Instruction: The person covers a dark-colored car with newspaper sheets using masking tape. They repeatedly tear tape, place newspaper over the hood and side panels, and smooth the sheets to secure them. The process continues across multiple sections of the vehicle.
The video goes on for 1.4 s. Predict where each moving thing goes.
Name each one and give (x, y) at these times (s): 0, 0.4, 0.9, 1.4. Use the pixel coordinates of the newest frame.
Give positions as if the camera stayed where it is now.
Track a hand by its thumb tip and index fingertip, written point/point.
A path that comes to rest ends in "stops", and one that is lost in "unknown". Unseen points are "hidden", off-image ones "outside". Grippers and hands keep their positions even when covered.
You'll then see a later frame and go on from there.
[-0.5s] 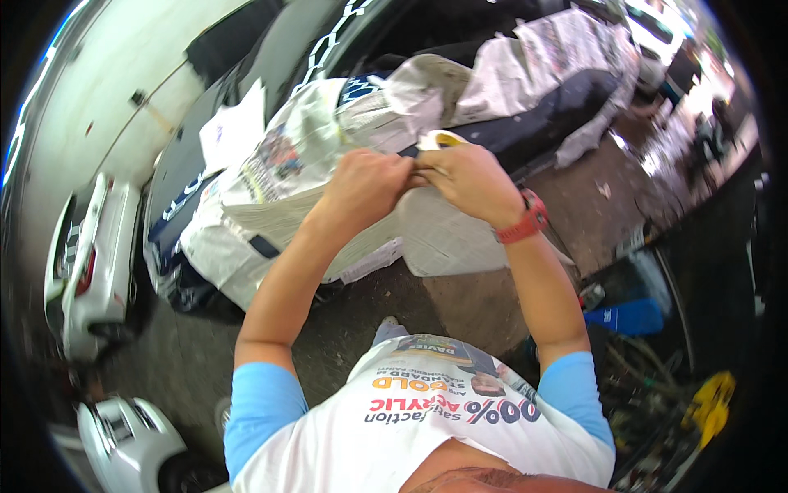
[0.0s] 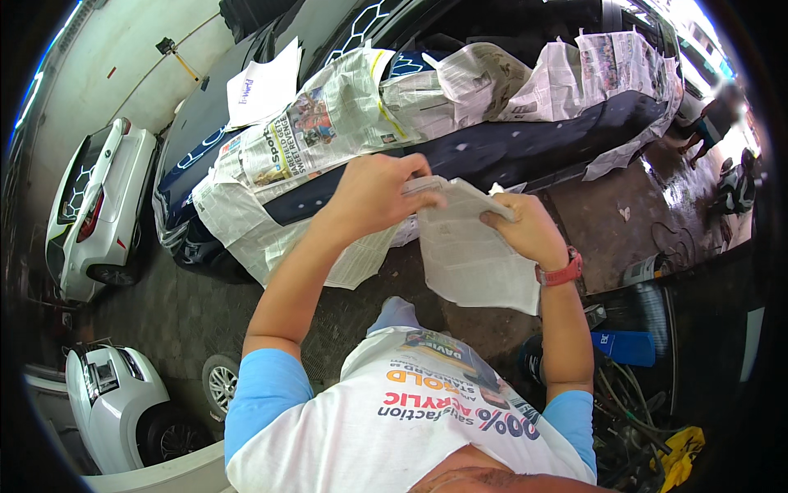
large newspaper sheet: (339, 253) (327, 201) (259, 87) (266, 86)
newspaper sheet: (474, 253) (487, 226) (557, 261) (522, 292)
left hand: (428, 189)/(416, 183) (305, 153)/(309, 146) (189, 96)/(193, 101) (243, 98)/(229, 100)
right hand: (485, 218)/(489, 213) (534, 199)/(534, 204) (566, 312)/(557, 316) (539, 337)/(534, 340)

